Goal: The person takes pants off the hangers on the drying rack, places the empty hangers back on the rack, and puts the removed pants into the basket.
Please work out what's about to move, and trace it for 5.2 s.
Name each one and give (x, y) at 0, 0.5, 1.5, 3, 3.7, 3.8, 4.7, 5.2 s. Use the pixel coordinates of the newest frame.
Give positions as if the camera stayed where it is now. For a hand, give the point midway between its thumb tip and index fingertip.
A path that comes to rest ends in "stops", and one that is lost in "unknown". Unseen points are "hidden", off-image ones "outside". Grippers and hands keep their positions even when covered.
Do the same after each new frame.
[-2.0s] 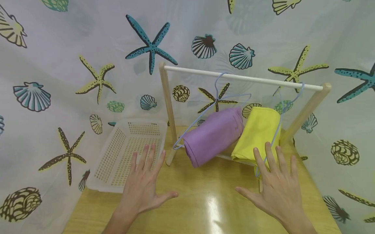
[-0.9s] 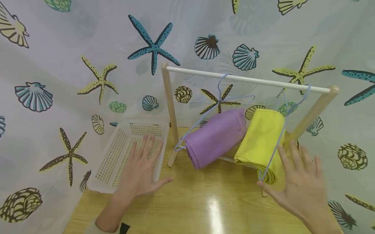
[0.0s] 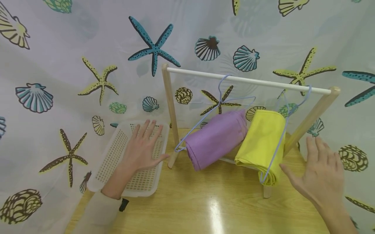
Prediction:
wooden drying rack with white rails: (246, 80) (246, 80) (246, 80) (245, 80) (243, 79) (243, 79) (239, 79) (237, 79)
left hand: (167, 139) (168, 131) (175, 121) (172, 117) (171, 119) (171, 119) (169, 123) (168, 124)
right hand: (292, 150) (294, 142) (294, 140) (293, 141) (292, 138) (291, 138) (288, 133) (287, 132)

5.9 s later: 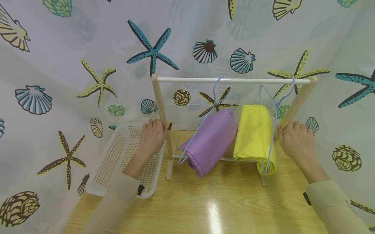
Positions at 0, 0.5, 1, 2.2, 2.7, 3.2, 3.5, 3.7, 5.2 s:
right hand: (282, 131) (282, 130) (285, 130) (246, 134) (215, 136) (200, 129) (197, 129) (196, 128) (210, 135)

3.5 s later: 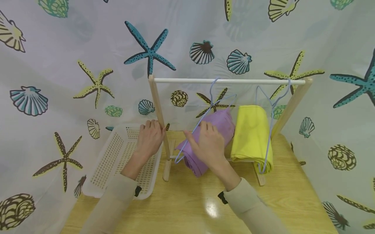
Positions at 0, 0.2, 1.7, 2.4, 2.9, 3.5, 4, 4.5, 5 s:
right hand: (194, 129) (193, 129) (208, 135) (217, 135) (220, 135) (223, 136) (224, 135) (227, 132) (228, 132)

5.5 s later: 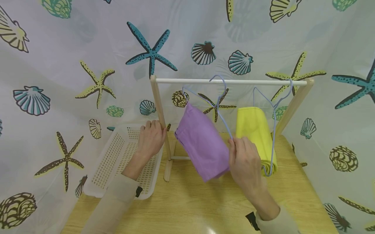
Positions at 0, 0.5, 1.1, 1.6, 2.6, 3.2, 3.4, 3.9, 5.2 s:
folded purple pants: (203, 142) (204, 148) (206, 151) (205, 152) (203, 153) stops
light blue wire hanger: (217, 109) (217, 116) (219, 119) (218, 121) (214, 121) (216, 121) (217, 121) (219, 121) (221, 123)
left hand: (165, 129) (167, 133) (179, 143) (185, 146) (189, 146) (191, 145) (190, 144) (192, 141) (191, 135)
right hand: (230, 140) (230, 148) (232, 150) (230, 152) (226, 153) (228, 153) (228, 153) (229, 151) (230, 154)

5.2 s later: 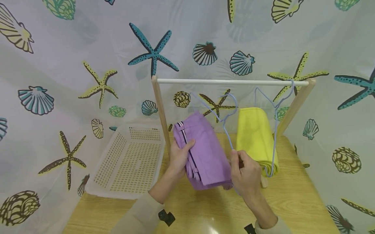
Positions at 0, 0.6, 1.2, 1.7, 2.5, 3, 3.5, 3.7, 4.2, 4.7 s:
folded purple pants: (203, 151) (202, 150) (200, 146) (201, 146) (200, 153) (194, 159) (181, 162) (175, 165) (148, 168) (134, 169)
light blue wire hanger: (223, 123) (225, 126) (222, 130) (223, 131) (225, 130) (226, 128) (229, 126) stops
left hand: (193, 136) (191, 132) (189, 130) (189, 129) (186, 134) (183, 138) (175, 141) (169, 143) (144, 143) (126, 144)
right hand: (231, 154) (232, 157) (232, 160) (233, 159) (235, 158) (236, 158) (237, 158) (238, 157) stops

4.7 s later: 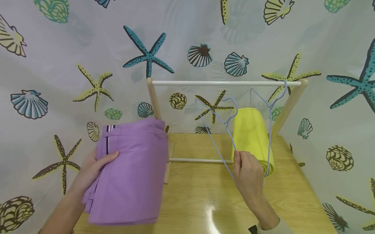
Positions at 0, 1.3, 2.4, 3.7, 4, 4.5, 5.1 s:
folded purple pants: (130, 171) (121, 151) (131, 155) (133, 161) (130, 163) (129, 164) (128, 166)
left hand: (122, 146) (119, 125) (132, 132) (130, 143) (126, 149) (120, 153) (119, 152)

